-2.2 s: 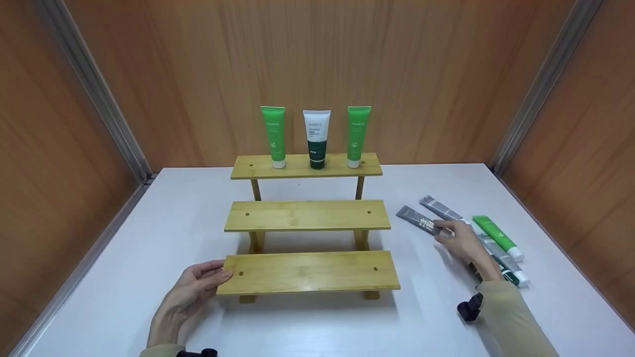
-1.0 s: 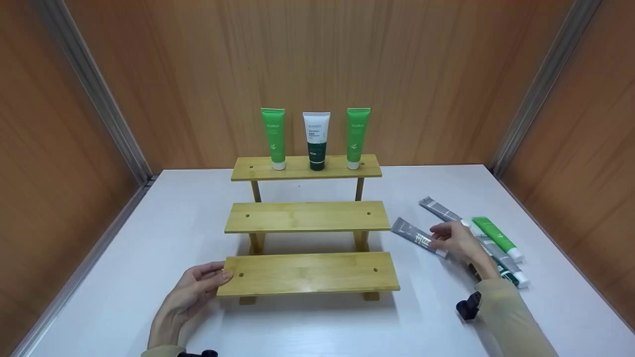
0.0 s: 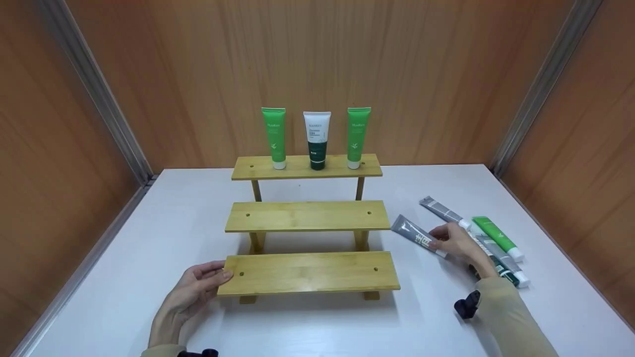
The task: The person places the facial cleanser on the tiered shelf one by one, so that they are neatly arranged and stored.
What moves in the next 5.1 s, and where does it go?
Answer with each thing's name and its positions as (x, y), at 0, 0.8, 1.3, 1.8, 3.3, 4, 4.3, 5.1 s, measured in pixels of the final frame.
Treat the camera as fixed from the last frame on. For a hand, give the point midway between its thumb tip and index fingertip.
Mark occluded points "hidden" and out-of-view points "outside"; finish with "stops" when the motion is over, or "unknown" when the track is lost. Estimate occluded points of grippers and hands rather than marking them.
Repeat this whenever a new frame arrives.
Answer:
gray cleanser tube with white cap: (420, 237) (417, 220) (413, 206) (412, 198) (364, 181) (331, 183) (315, 184) (283, 187)
right hand: (424, 241) (420, 228) (415, 218) (411, 206) (357, 192) (322, 194) (307, 196) (278, 199)

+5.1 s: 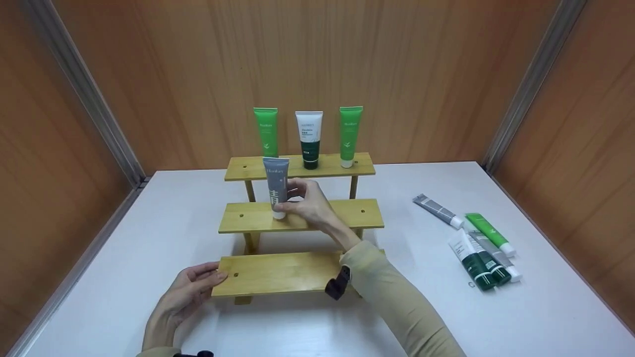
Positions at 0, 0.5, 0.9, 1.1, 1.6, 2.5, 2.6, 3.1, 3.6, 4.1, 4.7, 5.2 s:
right hand: (272, 199) (265, 200) (263, 201) (263, 201) (272, 198) (447, 238) (457, 246) (467, 258) stops

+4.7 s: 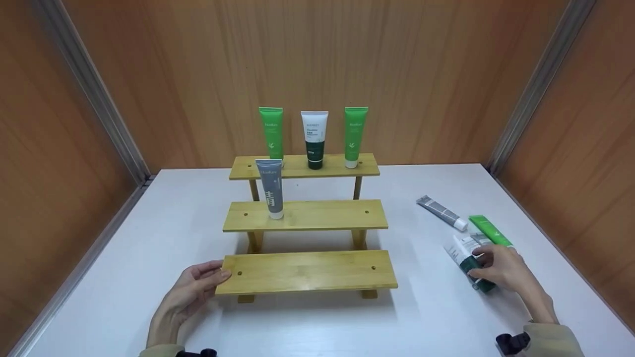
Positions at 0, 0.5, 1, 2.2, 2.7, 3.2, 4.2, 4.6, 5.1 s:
white and dark green cleanser tube: (468, 266) (466, 263) (464, 257) (446, 238) (435, 227) (419, 215) (380, 198) (365, 194) (349, 191)
right hand: (467, 265) (467, 263) (465, 258) (445, 239) (431, 229) (414, 217) (374, 202) (360, 198) (342, 195)

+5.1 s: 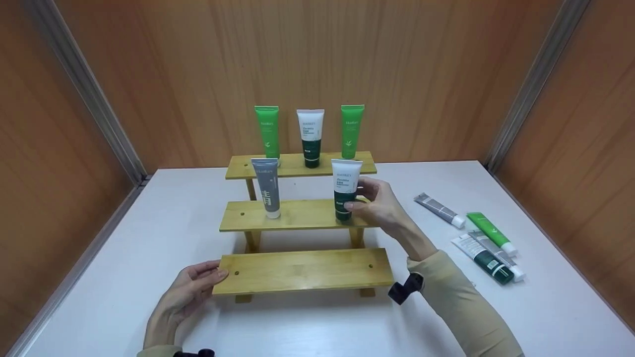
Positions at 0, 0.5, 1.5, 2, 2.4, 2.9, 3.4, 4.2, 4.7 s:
white and dark green cleanser tube: (345, 189) (330, 189) (312, 189) stops
right hand: (339, 194) (324, 193) (307, 193) (305, 193) (305, 193) (312, 193) (359, 206) (462, 247) (471, 251)

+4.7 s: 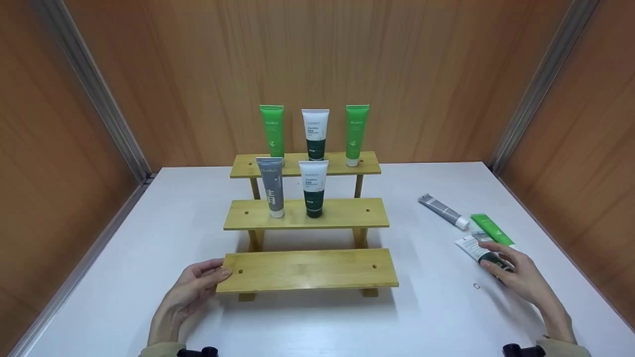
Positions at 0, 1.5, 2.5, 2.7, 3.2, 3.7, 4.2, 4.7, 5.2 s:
white and dark green cleanser tube: (486, 258) (476, 263) (477, 264) (475, 264) (465, 253) (458, 242) (448, 233) (436, 223) (422, 216)
right hand: (475, 253) (478, 260) (476, 267) (476, 266) (468, 258) (459, 248) (448, 238) (434, 227) (419, 219)

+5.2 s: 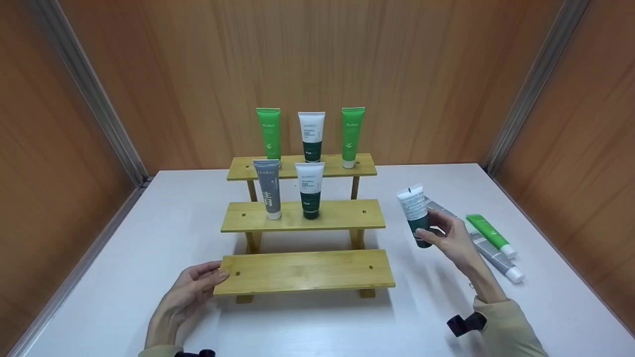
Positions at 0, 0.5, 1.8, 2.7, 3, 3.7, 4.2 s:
white and dark green cleanser tube: (417, 216) (401, 209) (380, 188) (359, 189) (356, 189) stops
right hand: (414, 220) (396, 214) (374, 194) (353, 194) (349, 194) stops

